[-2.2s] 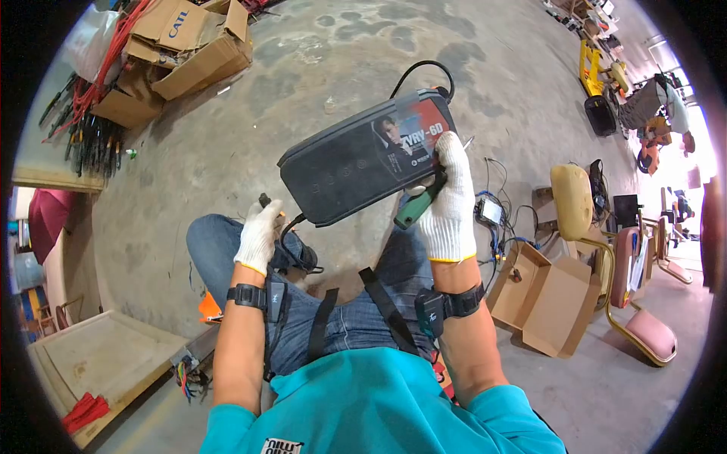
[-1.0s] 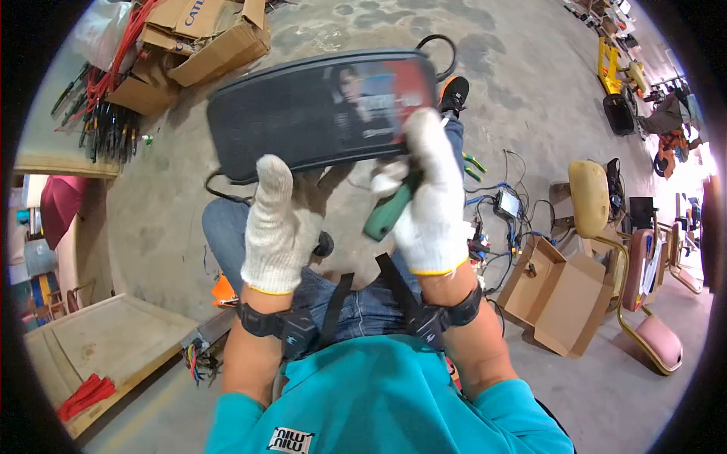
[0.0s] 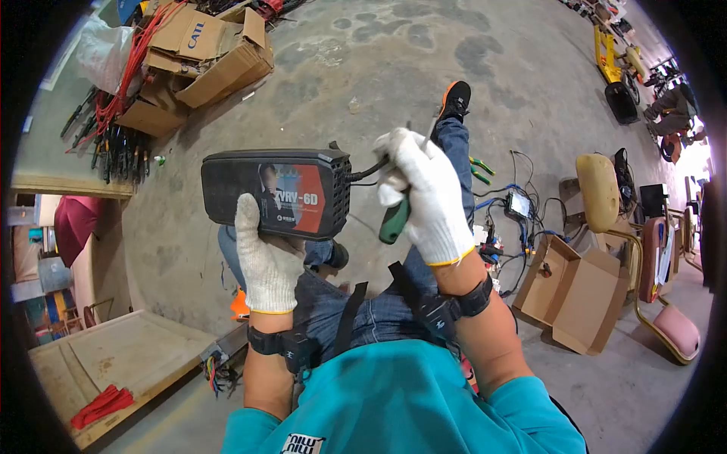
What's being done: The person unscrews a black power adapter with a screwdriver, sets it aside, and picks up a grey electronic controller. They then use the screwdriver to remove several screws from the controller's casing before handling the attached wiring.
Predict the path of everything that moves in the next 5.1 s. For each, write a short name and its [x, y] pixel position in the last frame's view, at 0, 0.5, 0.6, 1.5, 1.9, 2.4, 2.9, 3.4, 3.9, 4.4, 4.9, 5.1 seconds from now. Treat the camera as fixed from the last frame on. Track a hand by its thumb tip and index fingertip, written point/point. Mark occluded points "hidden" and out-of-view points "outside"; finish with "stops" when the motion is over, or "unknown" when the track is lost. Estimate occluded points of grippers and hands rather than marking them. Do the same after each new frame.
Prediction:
black power adapter with cables: [276, 193] [198, 220] [183, 227] [301, 213] [332, 229] [309, 230] [282, 246] [268, 239] [258, 240] [244, 237] [101, 270] [114, 284]
green-handled screwdriver: [403, 199] [512, 162] [528, 163] [405, 220] [394, 171] [437, 183] [477, 162] [486, 168] [488, 183] [488, 187] [451, 198] [438, 193]
left hand: [240, 199]/[262, 185] [165, 230]/[184, 209] [153, 236]/[169, 215] [248, 239]/[271, 204] [311, 238]/[325, 201] [268, 244]/[291, 214] [242, 257]/[263, 234] [219, 251]/[245, 227] [218, 252]/[243, 226] [196, 246]/[226, 215] [132, 211]/[147, 214] [106, 240]/[132, 266]
right hand: [391, 139]/[378, 147] [534, 109]/[518, 107] [555, 122]/[542, 118] [389, 168]/[384, 166] [365, 175]/[356, 183] [423, 127]/[415, 133] [493, 110]/[477, 110] [495, 111]/[483, 114] [489, 122]/[478, 112] [495, 118]/[488, 122] [452, 143]/[443, 144] [418, 147]/[416, 119]

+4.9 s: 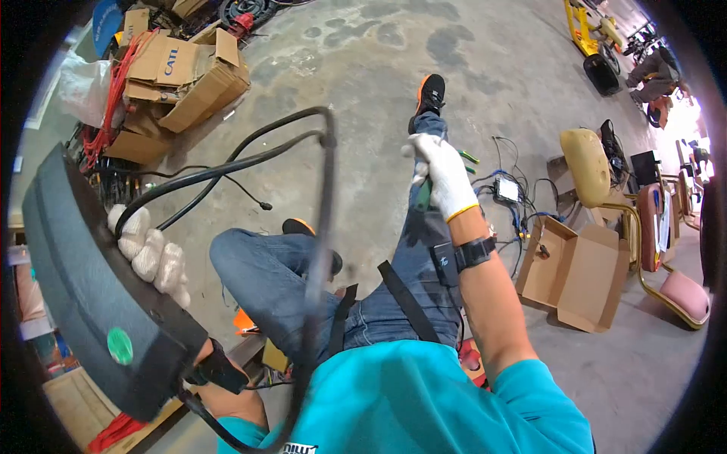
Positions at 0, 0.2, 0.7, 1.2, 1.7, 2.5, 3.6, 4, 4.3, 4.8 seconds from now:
black power adapter with cables: [97, 289] [106, 298] [115, 375] [151, 266] [241, 180] [288, 217] [273, 186] [352, 202] [334, 218] [339, 222]
green-handled screwdriver: [426, 191] [404, 188] [375, 177] [350, 168] [370, 226] [363, 228] [438, 232] [413, 248] [381, 267] hidden
left hand: [118, 237]/[129, 238] [97, 262]/[119, 283] [113, 294]/[156, 323] [123, 277]/[126, 251] [213, 171]/[223, 158] [223, 233]/[247, 200] [276, 201]/[274, 163] [309, 228]/[314, 192] [325, 239]/[328, 192] [318, 244]/[312, 196]
right hand: [419, 137]/[411, 139] [376, 145]/[375, 118] [339, 142]/[337, 114] [330, 154]/[340, 160] [323, 184]/[317, 191] [319, 183]/[316, 190] [429, 161]/[405, 178] [424, 189]/[398, 189] [346, 252]/[345, 200] [363, 269]/[348, 195]

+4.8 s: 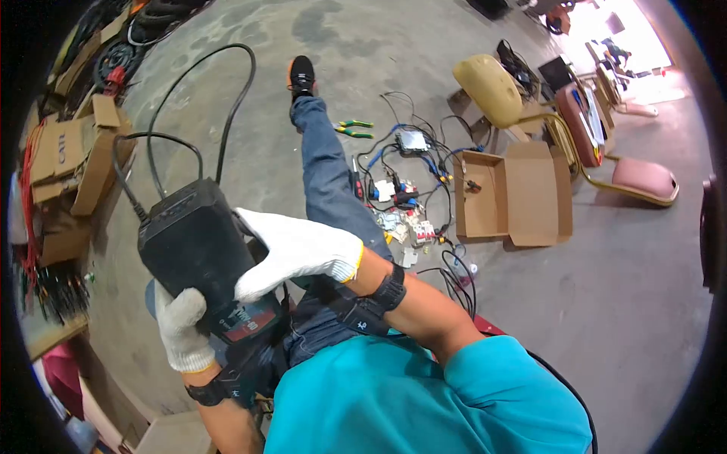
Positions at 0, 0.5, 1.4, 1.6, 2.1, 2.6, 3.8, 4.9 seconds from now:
black power adapter with cables: [208, 259] [237, 252] [315, 213] [338, 203] [492, 124] [549, 154] [461, 97] [432, 117]
green-handled screwdriver: hidden hidden [378, 271] [389, 265] [491, 211] [533, 194] [476, 106] hidden
left hand: [192, 291]/[183, 241] [180, 270]/[194, 237] [297, 277]/[264, 203] [243, 264]/[233, 188] [208, 217]/[218, 200] [208, 200]/[216, 195] [263, 149]/[261, 158] [259, 166]/[256, 177]
right hand: [241, 299]/[213, 226] [281, 284]/[243, 219] [345, 250]/[312, 174] [369, 235]/[331, 175] [519, 156]/[499, 142] [558, 161]/[552, 159] [461, 108]/[478, 95] [431, 121]/[444, 106]

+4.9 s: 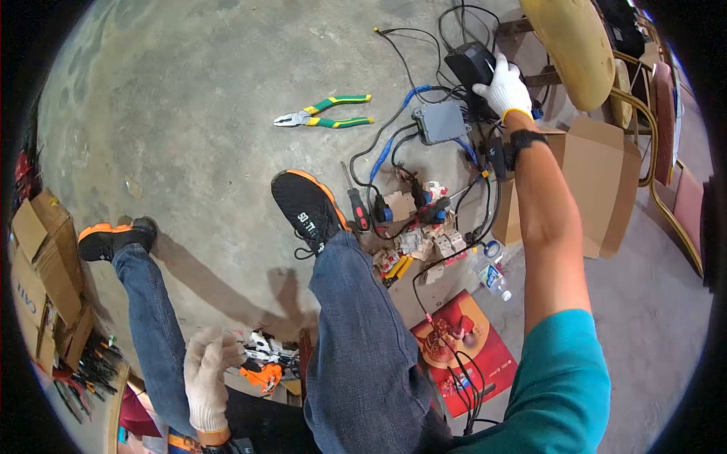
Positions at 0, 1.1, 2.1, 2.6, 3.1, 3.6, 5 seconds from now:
black power adapter with cables: [475, 70] [474, 86] stops
green-handled screwdriver: hidden [514, 315] outside outside outside outside hidden
grey electronic controller with wires: [441, 121] [497, 263] outside outside outside outside outside
left hand: [212, 344]/[215, 332] [220, 438]/[216, 415] outside outside outside outside outside
right hand: [478, 84]/[501, 58] [493, 300]/[499, 229] outside outside outside outside outside

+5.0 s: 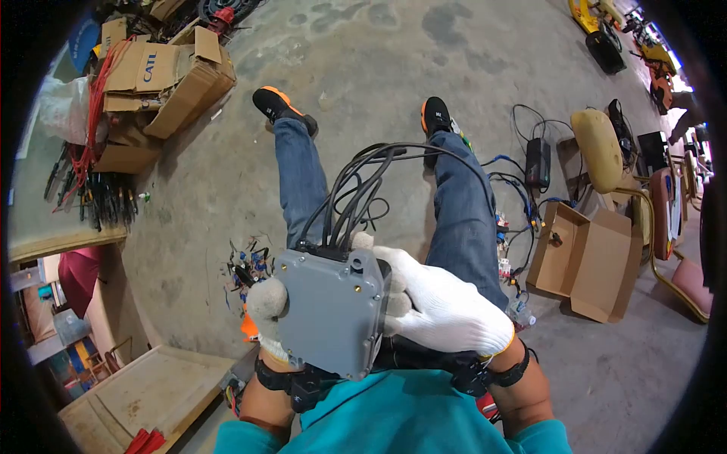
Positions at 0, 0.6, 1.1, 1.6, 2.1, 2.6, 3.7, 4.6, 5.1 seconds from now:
green-handled screwdriver: hidden [466, 265] [476, 299] [471, 317] [473, 317] [466, 331] [465, 327] [459, 338] [450, 334]
grey electronic controller with wires: [329, 311] [292, 286] [304, 285] [309, 282] [311, 282] stops
left hand: [262, 279]/[341, 244] [220, 273]/[306, 205] [248, 284]/[316, 212] [257, 283]/[327, 214] [243, 277]/[327, 214] [245, 281]/[323, 210] [243, 285]/[311, 205] [234, 292]/[310, 203] unknown
right hand: [383, 307]/[378, 262] [499, 291]/[508, 247] [508, 344]/[540, 275] [503, 372]/[547, 293] [513, 364]/[530, 290] [520, 350]/[544, 282] [537, 347]/[550, 292] [557, 334]/[552, 305] [520, 361]/[507, 331]

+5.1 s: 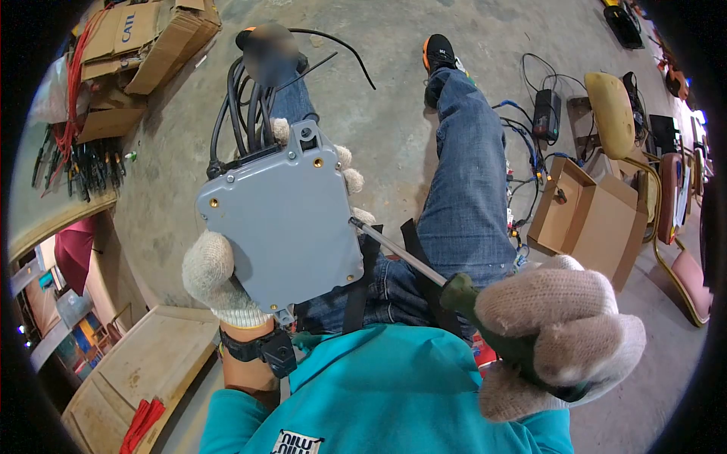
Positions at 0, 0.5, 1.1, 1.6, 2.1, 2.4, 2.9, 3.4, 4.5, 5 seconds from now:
green-handled screwdriver: [460, 295] [488, 235] [467, 163] [462, 188] [460, 189] [457, 187] [487, 203] [465, 241] [453, 265] [458, 295]
grey electronic controller with wires: [289, 224] [295, 224] [302, 214] [290, 211] [288, 214] [287, 213] [286, 215] [285, 214] [285, 228] [285, 227]
right hand: [543, 337]/[532, 298] [597, 373]/[623, 191] [629, 305]/[635, 147] [610, 317]/[628, 125] [611, 239]/[608, 74] [614, 234]/[618, 82] [625, 235]/[639, 85] [619, 204]/[637, 87] [601, 223]/[642, 126] [607, 208]/[642, 135]

